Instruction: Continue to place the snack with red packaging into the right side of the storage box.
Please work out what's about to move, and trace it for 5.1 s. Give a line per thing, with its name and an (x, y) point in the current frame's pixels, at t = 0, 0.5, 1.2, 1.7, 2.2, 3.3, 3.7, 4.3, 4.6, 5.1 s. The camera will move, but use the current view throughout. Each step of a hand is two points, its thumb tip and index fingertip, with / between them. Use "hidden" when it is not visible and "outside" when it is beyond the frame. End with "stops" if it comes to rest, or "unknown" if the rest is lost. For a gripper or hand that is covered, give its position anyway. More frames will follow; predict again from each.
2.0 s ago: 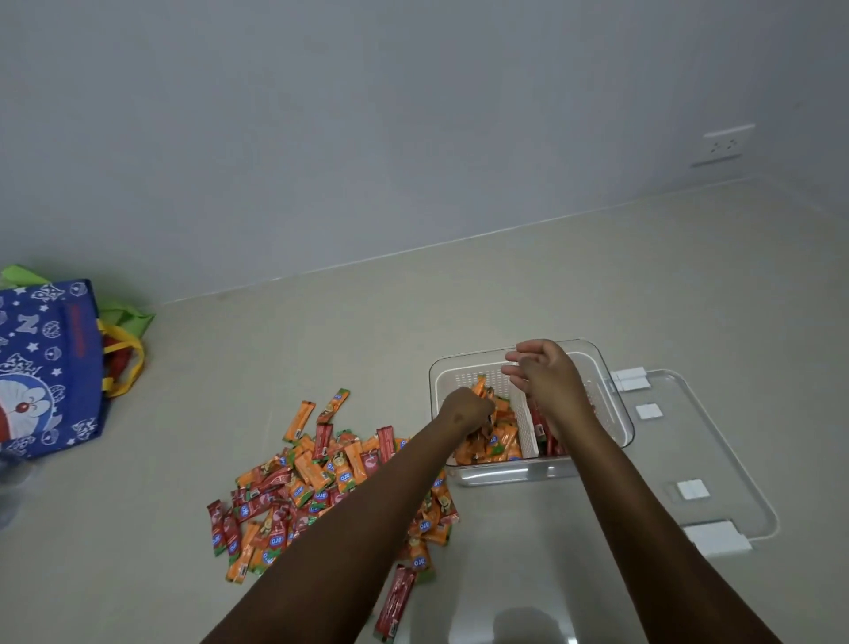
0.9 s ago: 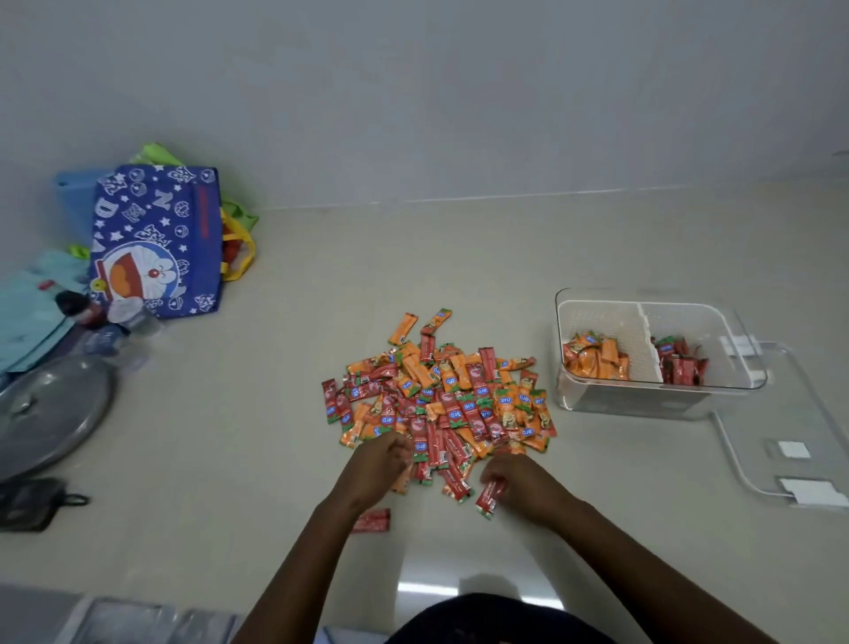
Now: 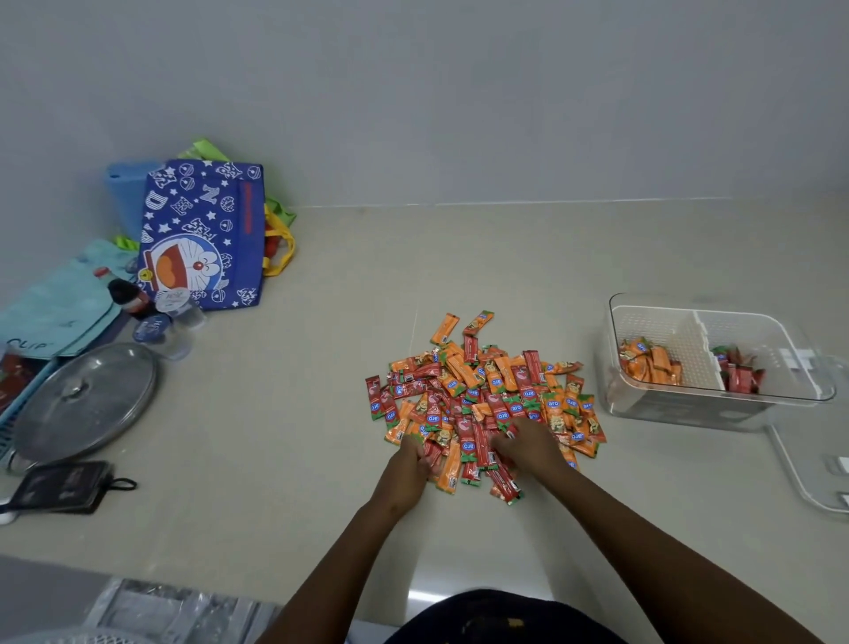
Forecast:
bunch of red snack packets: (430, 459) (440, 423) (439, 415) (468, 448) (450, 441) (411, 396) (438, 390) (428, 394) (434, 400) (444, 408)
bunch of red snack packets: (505, 438) (506, 438) (491, 455) (534, 446) (523, 449) (504, 399) (510, 391) (516, 406) (521, 398) (514, 438)
left hand: (424, 457)/(422, 458) (459, 429)/(445, 418) (440, 410)/(440, 405) (488, 452)/(469, 448) (462, 432)/(460, 439) (425, 398)/(415, 390) (460, 400)/(448, 396) (442, 400)/(443, 392) (462, 410)/(447, 407) (454, 415)/(456, 418)
right hand: (491, 437)/(505, 443) (497, 441)/(501, 443) (484, 458)/(484, 459) (540, 417)/(527, 423) (495, 459)/(509, 456) (490, 401)/(498, 394) (496, 386)/(502, 385) (503, 424)/(513, 417) (503, 403)/(508, 395) (495, 453)/(507, 440)

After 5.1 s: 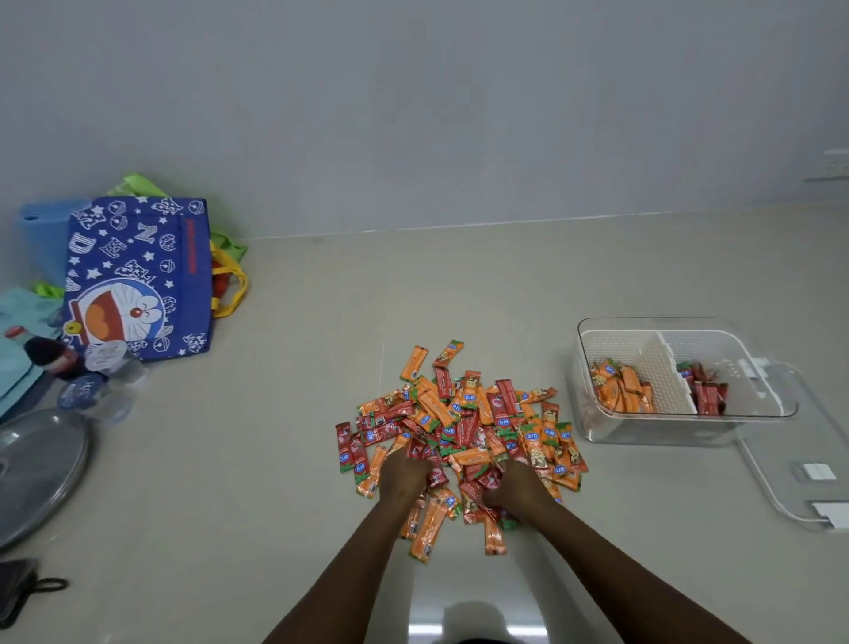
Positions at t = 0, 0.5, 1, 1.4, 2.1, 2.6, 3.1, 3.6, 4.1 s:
bunch of red snack packets: (421, 455) (431, 453) (591, 383) (623, 387) (713, 344) (726, 380) hidden hidden hidden
bunch of red snack packets: (496, 481) (518, 489) (683, 417) (711, 377) (733, 387) hidden hidden hidden hidden
left hand: (431, 461)/(434, 465) (446, 449)/(441, 439) (601, 386)/(600, 379) (630, 384)/(621, 379) (717, 364)/(704, 368) (709, 369)/(702, 361) (517, 436)/(520, 433) (444, 471)/(455, 468) (485, 467)/(491, 457)
right hand: (477, 499)/(489, 482) (490, 487)/(494, 476) (664, 402)/(659, 390) (698, 378)/(695, 375) (802, 333)/(786, 330) (783, 348)/(766, 345) (607, 396)/(600, 401) (514, 457)/(515, 450) (529, 435)/(531, 452)

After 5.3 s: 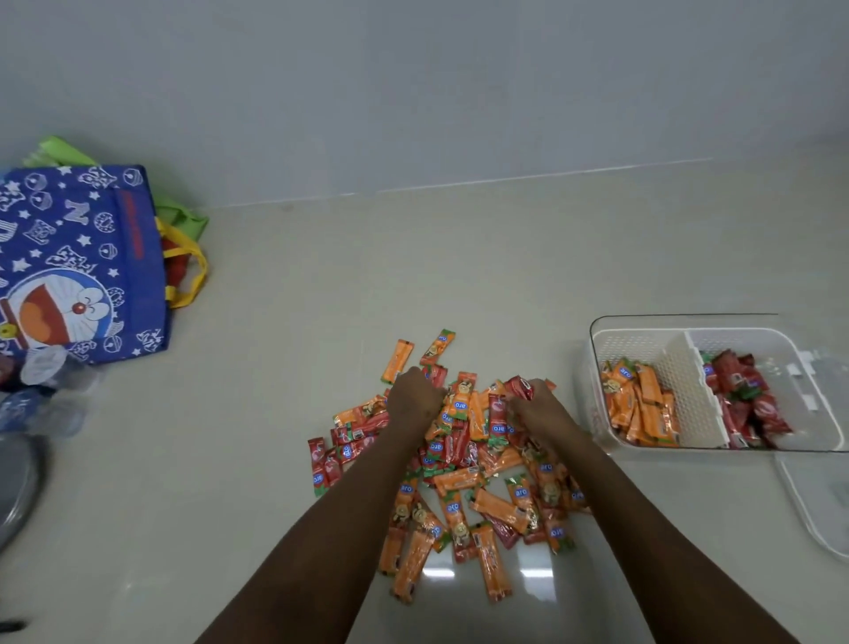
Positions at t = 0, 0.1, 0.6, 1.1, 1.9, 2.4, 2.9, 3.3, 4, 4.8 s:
bunch of red snack packets: (432, 378) (439, 376) (310, 455) (295, 461) (302, 466) (291, 447) (326, 441) (276, 473) (517, 420) (744, 424)
bunch of red snack packets: (519, 392) (514, 398) (491, 411) (428, 442) (360, 402) (363, 404) (370, 397) (353, 433) (616, 430) (772, 400)
left hand: (446, 388)/(423, 386) (446, 387)/(432, 386) (329, 447)/(346, 458) (318, 455)/(322, 462) (327, 464)/(330, 473) (328, 451)/(317, 442) (348, 440)/(348, 449) (301, 466)/(305, 468) (526, 413)/(524, 407) (719, 412)/(717, 414)
right hand: (508, 396)/(513, 395) (497, 400)/(507, 406) (478, 420)/(481, 410) (409, 454)/(419, 439) (362, 418)/(366, 406) (366, 418)/(369, 412) (366, 407)/(374, 403) (362, 438)/(361, 432) (588, 436)/(587, 421) (789, 388)/(770, 390)

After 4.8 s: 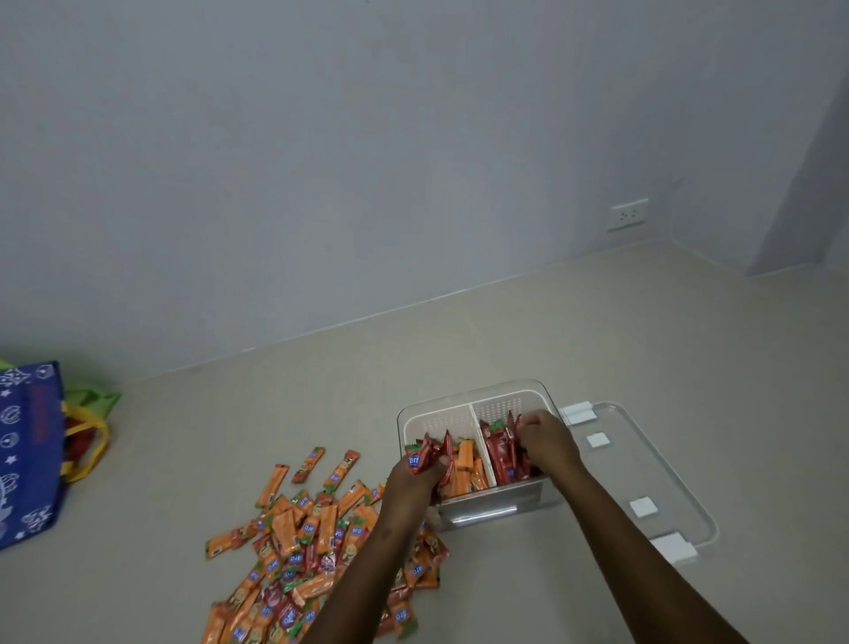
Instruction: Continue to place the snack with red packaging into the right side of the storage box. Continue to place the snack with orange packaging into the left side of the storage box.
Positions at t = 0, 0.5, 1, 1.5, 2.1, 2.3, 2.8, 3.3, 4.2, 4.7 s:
bunch of red snack packets: (431, 457) (528, 424) (505, 437) hidden hidden hidden hidden hidden hidden hidden
bunch of red snack packets: (515, 441) (544, 451) hidden hidden hidden hidden hidden hidden hidden hidden
bunch of red snack packets: hidden hidden hidden hidden hidden hidden hidden (280, 562) (273, 595) (244, 569)
bunch of red snack packets: hidden hidden hidden hidden (335, 612) (338, 609) (366, 580) (347, 540) (331, 539) (305, 540)
left hand: (444, 456)/(449, 458) (526, 433)/(514, 434) (424, 502)/(429, 492) (268, 594)/(276, 585) (261, 609)/(274, 604) (276, 576)/(290, 577) (333, 552)/(317, 535) (281, 556)/(282, 558) (278, 598)/(281, 594) (245, 568)/(256, 564)
right hand: (524, 429)/(517, 434) (571, 452)/(571, 448) (488, 485)/(487, 480) (364, 566)/(356, 567) (340, 630)/(335, 611) (344, 621)/(341, 610) (356, 573)/(355, 573) (344, 534)/(343, 553) (310, 539)/(322, 536) (289, 553)/(309, 544)

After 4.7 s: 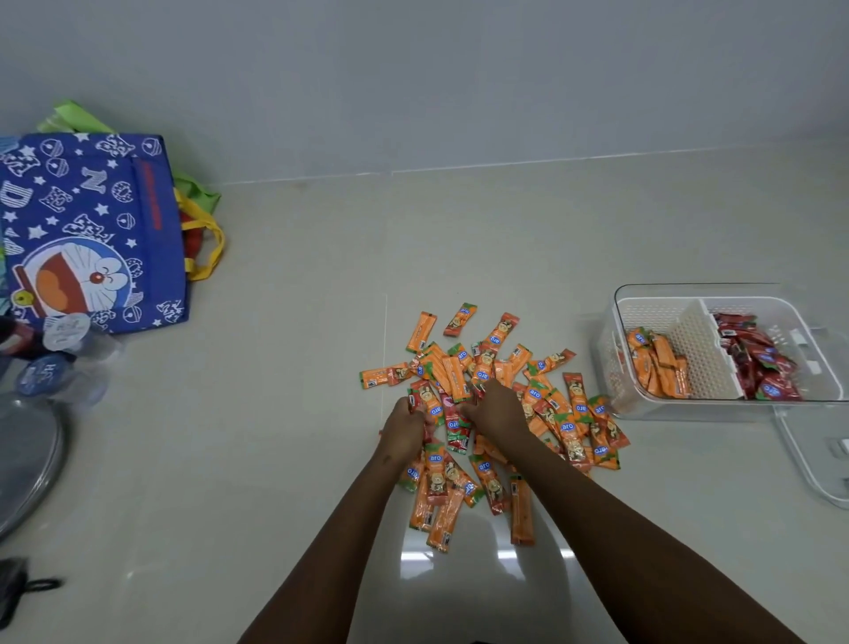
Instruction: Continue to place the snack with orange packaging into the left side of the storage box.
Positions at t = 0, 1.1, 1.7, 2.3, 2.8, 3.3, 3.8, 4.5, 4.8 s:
bunch of red snack packets: (417, 409) (424, 399) (453, 414) (409, 400) (477, 412) (701, 367) (772, 344) (817, 355) hidden
bunch of red snack packets: (476, 396) (486, 407) (494, 347) (487, 367) (596, 407) (819, 347) (788, 355) (838, 366) hidden
left hand: (420, 409)/(427, 407) (435, 399)/(423, 400) (459, 419)/(453, 411) (417, 402)/(420, 400) (481, 397)/(483, 392) (692, 358)/(696, 364) (752, 335)/(760, 342) (763, 348)/(764, 337) (624, 419)/(627, 413)
right hand: (460, 404)/(479, 400) (482, 420)/(490, 421) (480, 360)/(491, 354) (475, 371)/(479, 374) (576, 400)/(562, 397) (792, 337)/(789, 333) (803, 339)/(789, 329) (836, 364)/(836, 354) (719, 403)/(717, 394)

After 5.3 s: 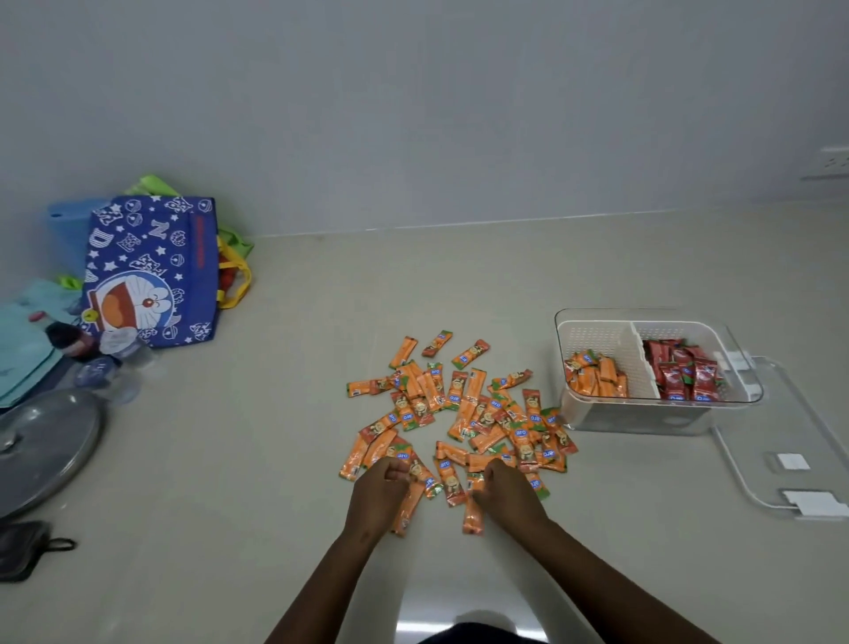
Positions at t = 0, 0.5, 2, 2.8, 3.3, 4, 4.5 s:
bunch of orange snack packets: (406, 505) (404, 487) (375, 464) (377, 456) (391, 454) (431, 442) (539, 392)
bunch of orange snack packets: (474, 505) (475, 492) (446, 446) (429, 469) (423, 472) (501, 476) (628, 347)
left hand: (402, 480)/(413, 472) (415, 502)/(402, 469) (378, 464)/(378, 451) (379, 461)/(369, 450) (384, 459)/(382, 447) (443, 441)/(443, 450) (552, 396)/(541, 386)
right hand: (473, 491)/(483, 482) (476, 478)/(472, 481) (450, 455)/(453, 446) (430, 481)/(442, 482) (416, 486)/(431, 477) (494, 477)/(500, 464) (606, 349)/(601, 346)

